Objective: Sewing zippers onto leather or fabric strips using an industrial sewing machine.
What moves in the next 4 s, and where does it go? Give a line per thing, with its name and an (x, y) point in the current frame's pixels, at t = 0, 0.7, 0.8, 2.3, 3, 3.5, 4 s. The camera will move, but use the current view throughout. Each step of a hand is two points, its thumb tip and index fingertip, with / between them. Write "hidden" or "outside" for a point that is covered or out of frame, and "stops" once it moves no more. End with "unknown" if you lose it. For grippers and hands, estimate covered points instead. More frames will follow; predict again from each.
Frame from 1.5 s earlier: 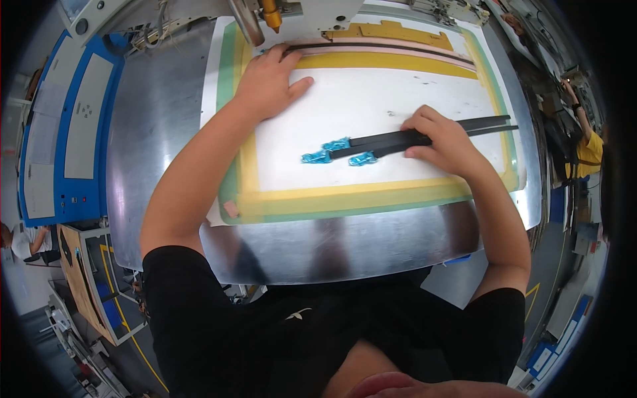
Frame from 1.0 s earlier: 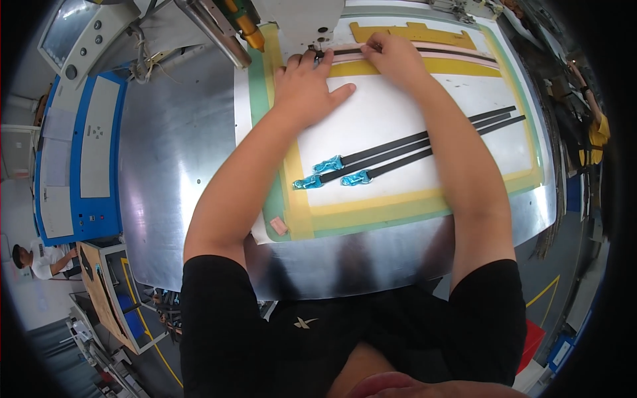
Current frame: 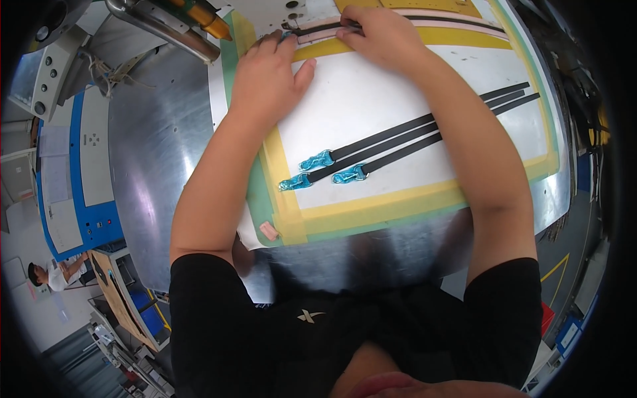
black strap with metal clasp: (408, 18) (409, 18) (409, 18) (409, 14) (389, 17) (408, 19) (407, 16)
left hand: (314, 63)/(291, 33) (320, 65)/(291, 31) (321, 65)/(292, 31) (331, 62)/(302, 36) (334, 65)/(305, 42) (336, 62)/(305, 39) (337, 60)/(307, 38)
right hand: (343, 33)/(349, 22) (340, 39)/(331, 29) (338, 42)/(327, 32) (347, 36)/(333, 30) unknown

